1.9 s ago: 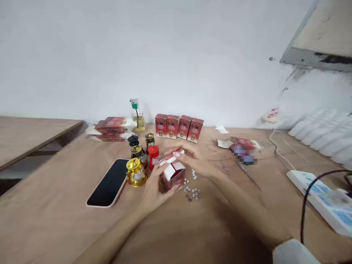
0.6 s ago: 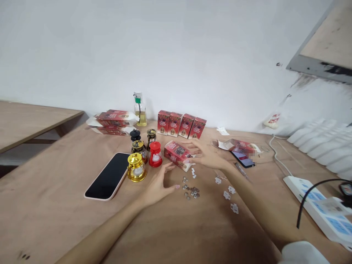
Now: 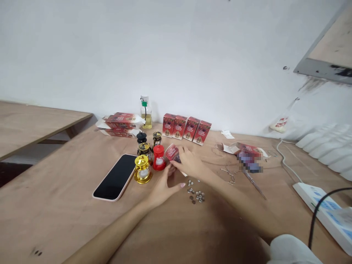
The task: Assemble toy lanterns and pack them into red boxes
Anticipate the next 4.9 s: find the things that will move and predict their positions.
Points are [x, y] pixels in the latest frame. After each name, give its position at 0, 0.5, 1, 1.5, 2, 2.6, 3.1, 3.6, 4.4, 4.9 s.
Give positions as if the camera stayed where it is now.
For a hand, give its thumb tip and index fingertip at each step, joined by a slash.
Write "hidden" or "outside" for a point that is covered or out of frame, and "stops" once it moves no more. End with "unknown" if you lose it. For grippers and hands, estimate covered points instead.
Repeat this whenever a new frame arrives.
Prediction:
red lantern box: [173, 155] [174, 159] [193, 177] [218, 131] [218, 130] [204, 131] stops
red lantern box: [202, 133] [202, 133] [202, 133] [202, 133] [204, 131] [194, 129] stops
red lantern box: [190, 129] [190, 129] [190, 129] [190, 129] [190, 129] [183, 127] stops
red lantern box: [179, 127] [179, 127] [179, 127] [179, 127] [179, 127] [172, 126] stops
red lantern box: [168, 125] [168, 125] [168, 125] [168, 125] [168, 125] [161, 124] stops
red toy lantern: [159, 157] [159, 157] [159, 157] [159, 157] [159, 157] [159, 157] [159, 157] [165, 162] [201, 169] [204, 172]
left hand: [184, 183]/[175, 163] [178, 173]/[170, 161] [188, 193]/[184, 169] [191, 192]/[187, 177] [190, 190]/[186, 181] [186, 188]/[185, 181] [169, 171]/[174, 161] [166, 152]/[165, 148] [191, 171]/[187, 168] [185, 182]/[182, 178]
right hand: [172, 160]/[176, 147] [175, 176]/[166, 169] [203, 184]/[189, 155] [214, 134]/[215, 114] [217, 131]/[212, 116] [196, 130]/[195, 119] [192, 192]/[190, 169] [178, 195]/[176, 175] [197, 174]/[192, 160] [193, 175]/[201, 159]

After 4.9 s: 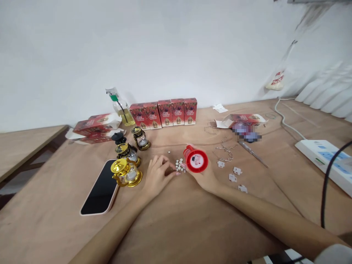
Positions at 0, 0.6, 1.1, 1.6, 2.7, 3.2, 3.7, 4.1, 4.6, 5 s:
red toy lantern: [195, 159] [192, 160] [183, 167] [180, 175] [188, 160] [188, 160] [183, 167] [183, 168] [184, 167] [189, 158]
silver button battery: hidden hidden [167, 165] [180, 176] hidden hidden hidden hidden hidden hidden
silver button battery: hidden hidden hidden hidden hidden [169, 164] [179, 166] [187, 167] hidden hidden
left hand: [179, 173]/[175, 170] [177, 168]/[174, 168] [162, 165]/[166, 163] [175, 175]/[178, 175] [174, 169]/[170, 169] [168, 163]/[166, 168] [175, 168]/[175, 162] [183, 167]/[186, 167] [181, 166]/[184, 164] [169, 154]/[169, 153]
right hand: [183, 166]/[189, 146] [182, 167]/[186, 149] [183, 169]/[180, 152] [180, 175]/[176, 157] [184, 165]/[188, 148] [184, 166]/[186, 149] [183, 170]/[182, 152] [183, 170]/[181, 152] [183, 169]/[182, 151] [185, 164]/[188, 147]

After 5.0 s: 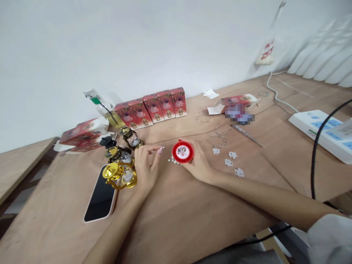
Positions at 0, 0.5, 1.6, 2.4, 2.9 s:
silver button battery: hidden hidden [171, 146] [181, 153] hidden
left hand: [160, 152]/[161, 150] [169, 161]/[167, 160] [169, 147]/[169, 140] [175, 160]/[185, 157] [178, 156]/[179, 154]

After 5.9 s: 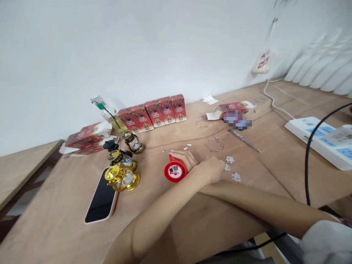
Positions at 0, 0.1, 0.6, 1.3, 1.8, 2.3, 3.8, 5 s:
white battery cover: hidden hidden hidden [158, 158] [156, 161] [157, 159] [158, 159] [176, 170]

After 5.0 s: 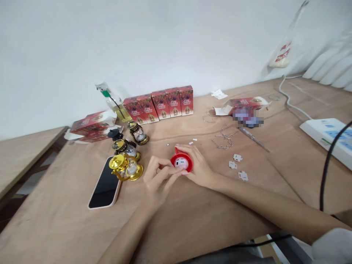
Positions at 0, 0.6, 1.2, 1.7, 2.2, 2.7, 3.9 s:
red toy lantern: [181, 162] [182, 162] [182, 162] [182, 161] [181, 161] [183, 163] [168, 150]
left hand: [183, 170]/[183, 168] [180, 169]/[182, 170] [181, 170]/[184, 170] [181, 167]/[180, 166] [187, 166]/[172, 152] [183, 169]/[180, 149] [157, 160]/[157, 145]
right hand: [177, 169]/[176, 149] [178, 167]/[176, 148] [178, 167]/[176, 148] [179, 166]/[176, 149] [179, 166]/[176, 148] [180, 166]/[180, 146] [191, 144]/[193, 144]

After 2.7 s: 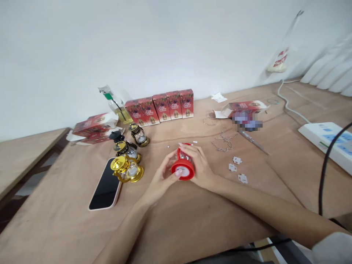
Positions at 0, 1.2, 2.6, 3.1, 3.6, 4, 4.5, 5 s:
red toy lantern: [183, 165] [169, 152] [165, 154] [165, 154] [164, 153] [163, 154] [163, 153] [160, 153]
white battery cover: [183, 172] hidden hidden hidden hidden hidden hidden [155, 156]
left hand: [183, 170]/[180, 151] [158, 162]/[158, 147] [156, 159]/[154, 151] [155, 159]/[153, 150] [155, 159]/[152, 149] [155, 159]/[152, 150] [157, 162]/[151, 149] [154, 156]/[152, 151]
right hand: [180, 167]/[180, 148] [191, 146]/[194, 146] [189, 154]/[191, 152] [188, 153]/[193, 152] [194, 142]/[194, 143] [196, 140]/[195, 141] [194, 142]/[195, 141] [193, 146]/[196, 145]

